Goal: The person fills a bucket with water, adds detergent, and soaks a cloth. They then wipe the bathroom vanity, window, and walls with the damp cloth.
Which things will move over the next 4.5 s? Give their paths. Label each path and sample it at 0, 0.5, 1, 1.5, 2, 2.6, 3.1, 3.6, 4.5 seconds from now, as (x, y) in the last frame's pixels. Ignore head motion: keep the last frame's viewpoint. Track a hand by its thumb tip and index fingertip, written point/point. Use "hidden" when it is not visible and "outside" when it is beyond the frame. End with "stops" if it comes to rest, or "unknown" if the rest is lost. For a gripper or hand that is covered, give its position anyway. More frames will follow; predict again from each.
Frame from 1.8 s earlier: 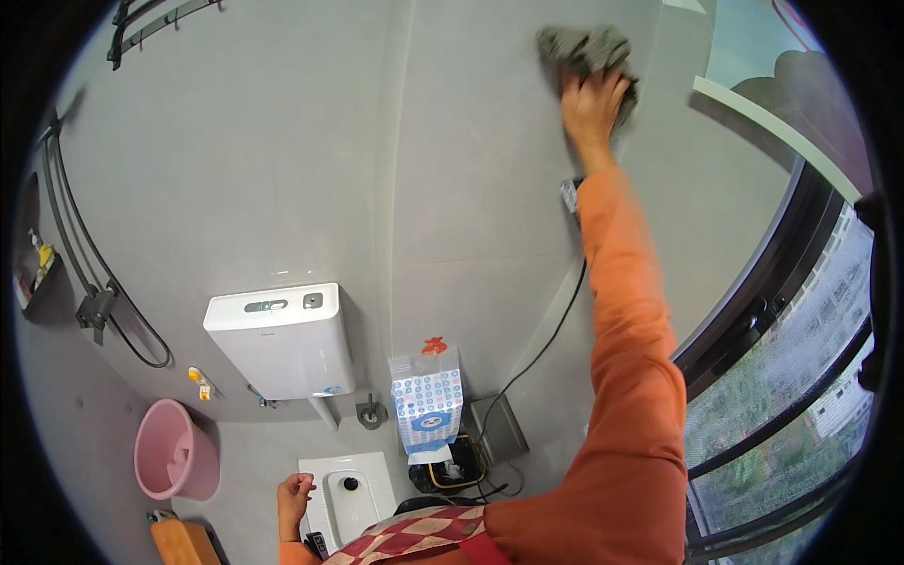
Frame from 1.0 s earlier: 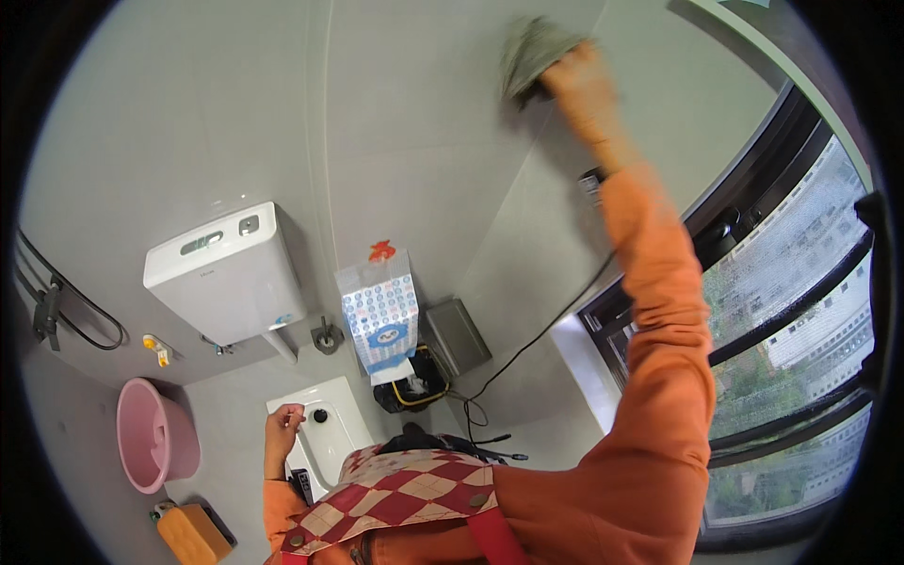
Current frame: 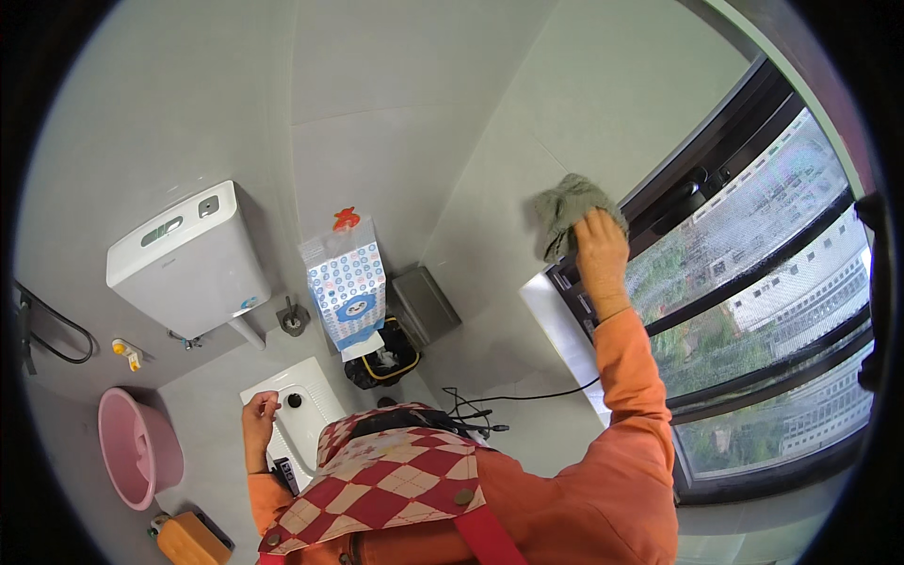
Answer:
grey-green cleaning cloth: (575, 209) (602, 148) (555, 214) (502, 191) (536, 187) (460, 237) (512, 79) outside outside
left hand: (274, 396)/(277, 397) (277, 392)/(279, 393) (279, 399)/(281, 399) (291, 399)/(293, 398) (273, 428)/(275, 429) (267, 437)/(269, 437) (255, 424)/(257, 426) (256, 426)/(257, 428) (267, 423)/(267, 424)
right hand: (589, 225)/(586, 210) (620, 183)/(614, 170) (569, 234)/(559, 219) (511, 220)/(505, 198) (552, 216)/(544, 200) (471, 257)/(462, 245) (539, 104)/(541, 73) outside outside

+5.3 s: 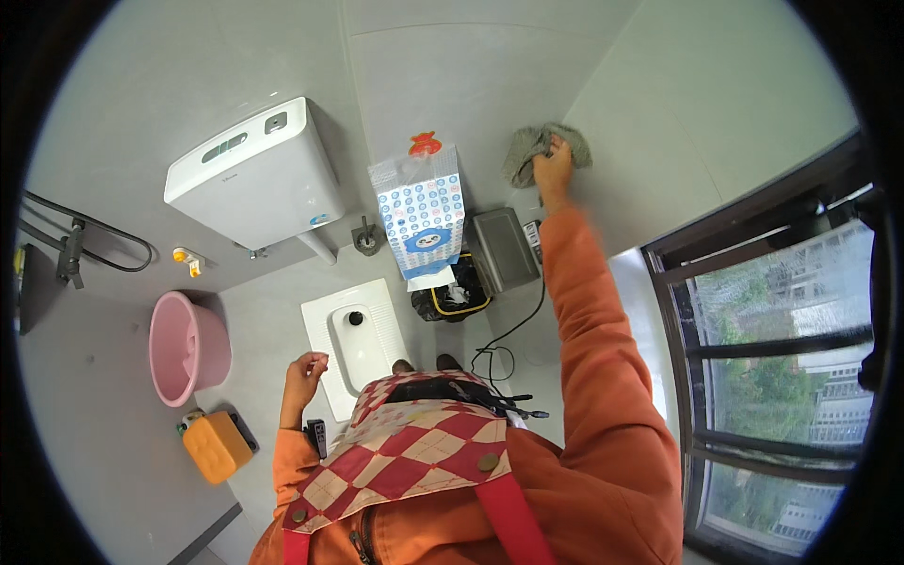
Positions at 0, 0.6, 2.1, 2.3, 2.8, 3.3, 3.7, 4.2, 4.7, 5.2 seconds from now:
grey-green cleaning cloth: (542, 150) (488, 209) (482, 248) (485, 247) (487, 253) (498, 263) (516, 314) (496, 306) (502, 318) (522, 138)
left hand: (326, 360)/(326, 359) (354, 391)/(353, 392) (391, 430)/(389, 430) (390, 438)/(389, 439) (387, 421)/(385, 421) (392, 417)/(389, 418) (382, 407)/(378, 408) (376, 423)/(373, 423) (374, 412)/(370, 412) (324, 436)/(324, 434)
right hand: (535, 152)/(549, 135) (485, 207)/(492, 194) (473, 261)/(471, 257) (478, 260)/(475, 255) (495, 263)/(489, 260) (514, 291)/(508, 271) (527, 311)/(523, 309) (508, 300)/(501, 297) (511, 310)/(500, 311) (555, 131)/(547, 132)

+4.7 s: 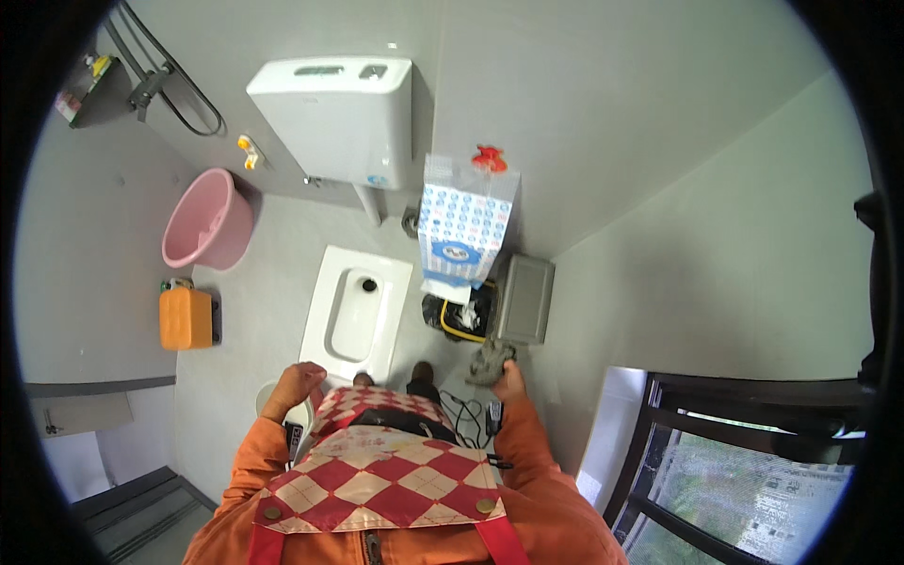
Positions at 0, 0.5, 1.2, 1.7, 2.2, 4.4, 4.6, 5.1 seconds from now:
grey-green cleaning cloth: (490, 362) (587, 198) outside outside (369, 28) (281, 102) (355, 86) hidden
left hand: (323, 375)/(320, 373) (269, 368)/(270, 367) (223, 392)/(226, 391) (188, 277)/(189, 270) (237, 125)/(238, 107) (247, 104)/(260, 84) (253, 109)/(269, 80) (261, 115)/(282, 88)
right hand: (503, 359)/(493, 354) (622, 206)/(615, 205) outside outside (381, 41)/(367, 3) (291, 99)/(297, 97) (372, 72)/(370, 77) unknown

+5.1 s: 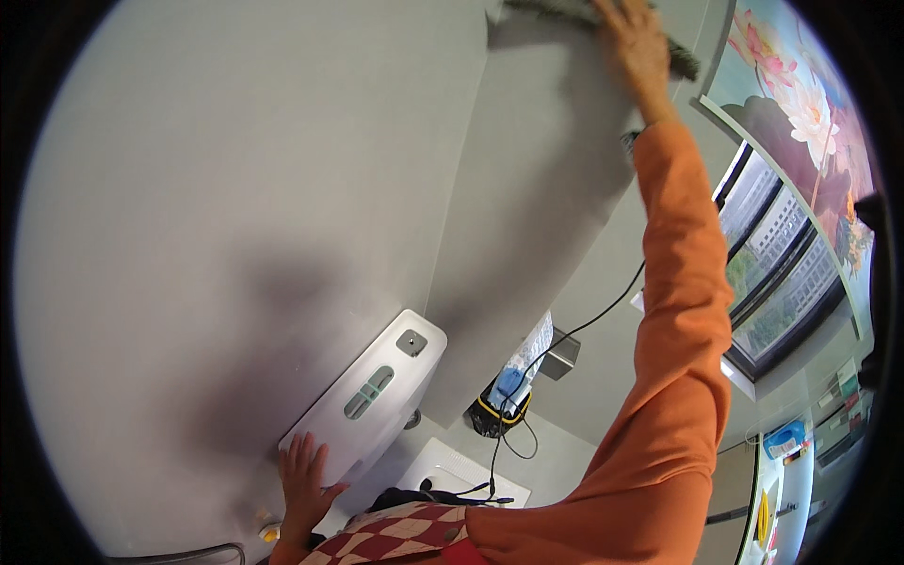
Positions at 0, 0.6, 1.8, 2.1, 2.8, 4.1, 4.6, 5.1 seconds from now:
grey-green cleaning cloth: (600, 20) (542, 224) (558, 271) (561, 256) (558, 272) (474, 220) (498, 219) outside
right hand: (607, 27)/outside (549, 228)/(526, 215) (567, 271)/(562, 243) (567, 263)/(565, 234) (566, 266)/(574, 242) (457, 218)/(456, 195) (514, 217)/(511, 186) outside

